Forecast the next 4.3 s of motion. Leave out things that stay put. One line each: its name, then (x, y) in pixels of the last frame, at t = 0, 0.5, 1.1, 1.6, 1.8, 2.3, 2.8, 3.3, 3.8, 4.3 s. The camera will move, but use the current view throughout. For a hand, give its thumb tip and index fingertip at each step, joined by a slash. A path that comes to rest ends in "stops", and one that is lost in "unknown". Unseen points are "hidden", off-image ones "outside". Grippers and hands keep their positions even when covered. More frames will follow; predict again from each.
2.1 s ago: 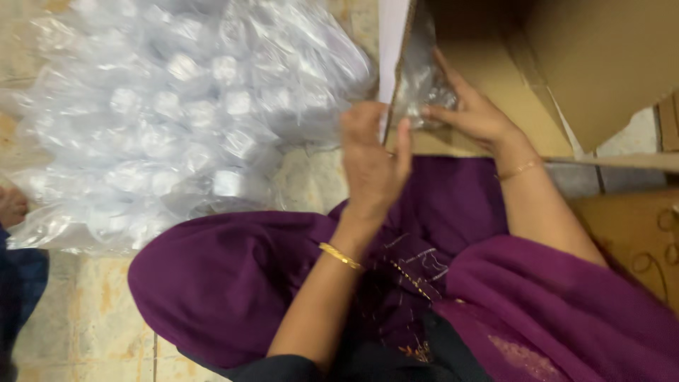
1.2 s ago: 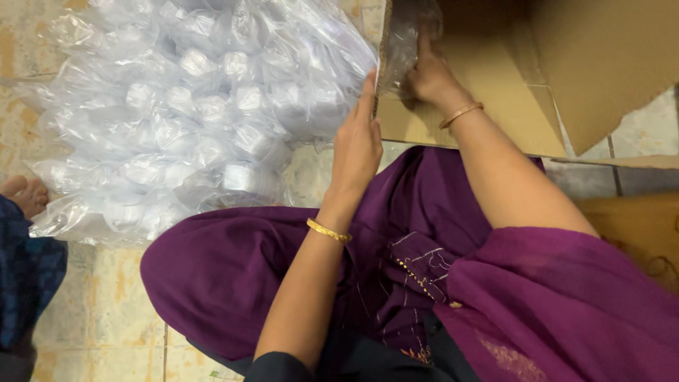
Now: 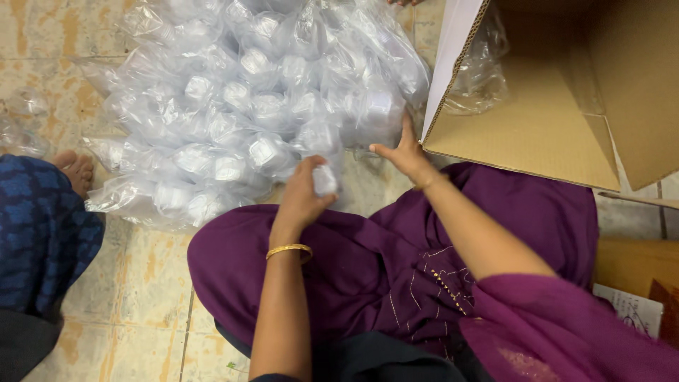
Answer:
bagged stack of clear containers: (323, 180) (365, 193) (369, 195) (374, 199) (374, 200) (384, 195) (496, 174) hidden hidden hidden
bagged stack of clear containers: (379, 115) (380, 117) (388, 144) (395, 168) (395, 174) (448, 195) (530, 124) (499, 100) (489, 62) (500, 62)
left hand: (333, 195)/(321, 159) (370, 216)/(369, 171) (359, 228)/(349, 177) (391, 205)/(388, 175) (380, 211)/(367, 171) (368, 194)/(366, 189) (476, 196)/(489, 204) (500, 165)/(493, 142) (358, 206)/(349, 211) (350, 163)/(301, 163)
right hand: (369, 148)/(404, 100) (360, 144)/(411, 105) (366, 170)/(385, 134) (384, 205)/(400, 154) (386, 210)/(404, 160) (418, 223)/(423, 204) (553, 96)/(540, 94) (518, 151)/(534, 96) (507, 89)/(525, 40) (391, 178)/(382, 156)

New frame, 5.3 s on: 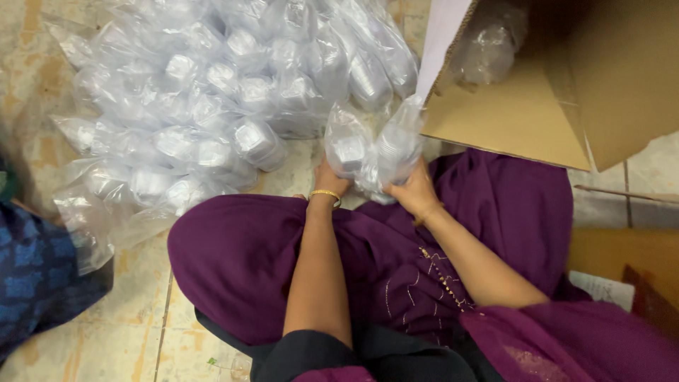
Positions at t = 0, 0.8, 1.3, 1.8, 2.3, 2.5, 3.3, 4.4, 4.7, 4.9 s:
open cardboard box: (557, 70) (557, 70) (557, 70) (557, 70) (557, 70) (557, 70) (557, 70) (564, 82) stops
bagged stack of clear containers: (348, 146) (374, 178) (386, 183) (378, 191) (395, 188) (454, 174) hidden hidden hidden hidden
bagged stack of clear containers: (397, 149) (444, 184) (513, 176) (412, 147) (435, 123) (516, 91) (545, 100) (510, 65) (517, 62) (516, 60)
left hand: (352, 179)/(340, 154) (381, 193)/(378, 184) (390, 195)/(388, 176) (392, 199)/(388, 172) (390, 200)/(384, 161) (432, 196)/(418, 132) (526, 151)/(529, 113) (460, 157)/(480, 126) (468, 150)/(477, 132) (472, 146)/(477, 133)
right hand: (382, 186)/(399, 154) (426, 220)/(446, 174) (447, 210)/(457, 172) (388, 194)/(411, 146) (406, 180)/(423, 145) (494, 127)/(507, 95) (543, 141)/(567, 93) (524, 85)/(545, 50) (471, 111)/(525, 69) (465, 105)/(523, 57)

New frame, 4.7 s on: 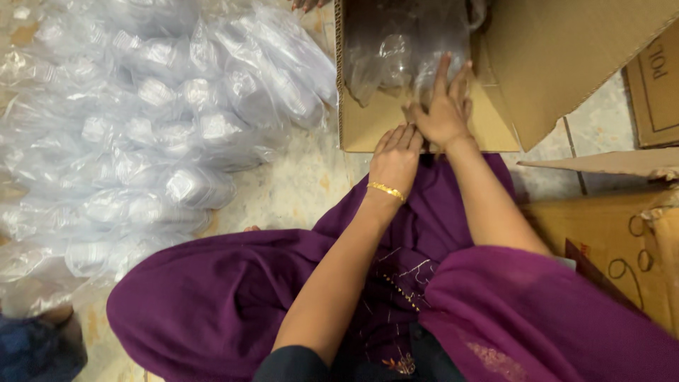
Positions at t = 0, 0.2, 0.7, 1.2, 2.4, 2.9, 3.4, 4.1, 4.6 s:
bagged stack of clear containers: (440, 51) (438, 50) (442, 50) (408, 69) stops
bagged stack of clear containers: hidden (221, 132) (221, 132) (235, 128) (223, 166) (267, 148) (311, 183) (404, 199) hidden
bagged stack of clear containers: (197, 188) (197, 188) (197, 188) (197, 188) (305, 177) (337, 150) (319, 148) (469, 125) (501, 93)
left hand: (411, 148)/(417, 129) (415, 143)/(417, 129) (370, 166)/(377, 144) (263, 147)/(221, 144) (261, 169)/(217, 187) (292, 169)/(247, 157) (332, 184)/(315, 156) (401, 210)/(394, 161) (487, 126)/(475, 86)
right hand: (412, 106)/(452, 54) (404, 101)/(448, 43) (412, 103)/(438, 57) (353, 182)/(343, 166) (305, 206)/(301, 178) (338, 190)/(334, 176) (332, 188)/(321, 148) (480, 133)/(470, 118) (516, 163)/(528, 142)

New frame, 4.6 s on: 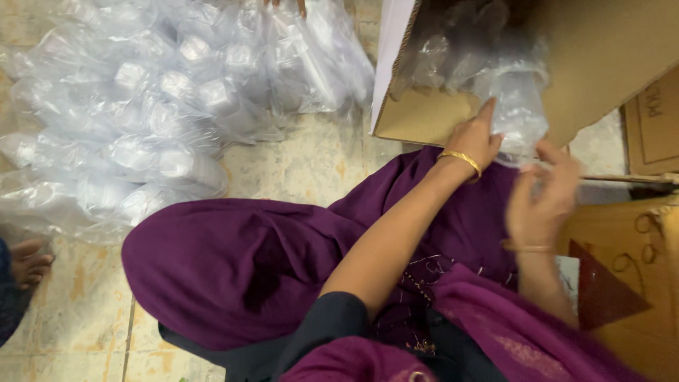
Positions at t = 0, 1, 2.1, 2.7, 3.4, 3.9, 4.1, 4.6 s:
open cardboard box: (520, 64) (520, 64) (518, 51) (515, 52) (503, 54) (495, 67) stops
bagged stack of clear containers: (518, 106) (514, 80) (494, 70) (478, 82) (472, 77) (488, 82) stops
bagged stack of clear containers: hidden (298, 86) (298, 86) (298, 86) (298, 86) (298, 86) (298, 86) (308, 68)
left hand: (500, 137)/(493, 99) (427, 150)/(422, 160) (412, 135)/(412, 132) (443, 136)/(435, 127) (435, 154)/(425, 134) (397, 183)/(402, 175) (329, 150)/(336, 152) (341, 80)/(330, 55)
right hand: (528, 168)/(540, 150) (489, 121)/(531, 85) (500, 83)/(509, 74) (486, 98)/(483, 56) (478, 85)/(484, 57) (486, 78)/(490, 60) (398, 200)/(380, 189) (356, 194)/(354, 163)

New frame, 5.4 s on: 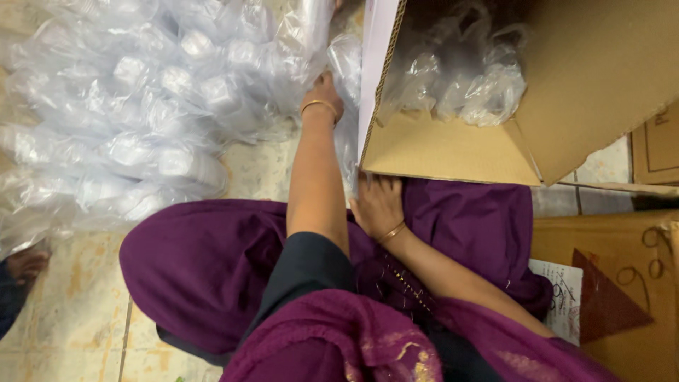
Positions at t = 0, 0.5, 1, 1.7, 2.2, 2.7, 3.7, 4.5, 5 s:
bagged stack of clear containers: (310, 85) (314, 94) (276, 143) (278, 132) (274, 136) (291, 169) (312, 157) (339, 182) (418, 194)
left hand: (332, 96)/(324, 68) (346, 96)/(340, 90) (251, 128)/(256, 144) (242, 140)/(242, 139) (259, 143)/(243, 144) (264, 146)/(259, 142) (308, 155)/(294, 127) (274, 136)/(273, 132) (342, 184)/(334, 151)
right hand: (350, 199)/(360, 168) (348, 194)/(364, 179) (354, 193)/(348, 158) (339, 195)/(338, 157) (284, 159)/(292, 115) (310, 200)/(313, 156) (345, 195)/(347, 163) (353, 223)/(352, 181) (405, 227)/(411, 192)

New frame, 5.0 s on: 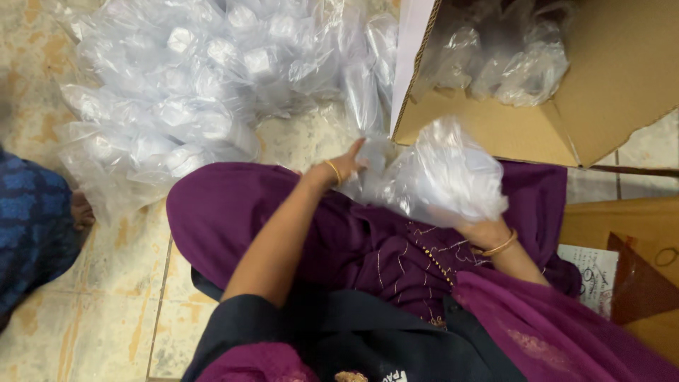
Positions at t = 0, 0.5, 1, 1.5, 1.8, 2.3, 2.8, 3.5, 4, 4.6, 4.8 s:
bagged stack of clear containers: (446, 178) (350, 167) (382, 168) (390, 163) (451, 228) (481, 93) (430, 40) (447, 42) stops
bagged stack of clear containers: (339, 45) (339, 45) (339, 45) (339, 45) (339, 45) (339, 45) (339, 45) (339, 45) (339, 45) (340, 90) (363, 94)
left hand: (369, 167)/(363, 135) (343, 138)/(362, 122) (361, 196)/(369, 168) (358, 203)/(368, 188) (383, 216)/(408, 169) (460, 68)/(463, 1) (395, 132)/(404, 103) (371, 70)/(368, 36) (371, 90)/(363, 58) (353, 73)/(354, 68) (355, 47)/(354, 44)
right hand: (431, 209)/(439, 174) (354, 213)/(370, 161) (365, 200)/(409, 122) (397, 182)/(395, 127) (478, 279)/(467, 206) (479, 138)/(494, 93) (413, 75)/(416, 10) (382, 200)/(375, 183) (367, 188)/(395, 165) (373, 183)/(388, 163) (374, 178)/(392, 156)

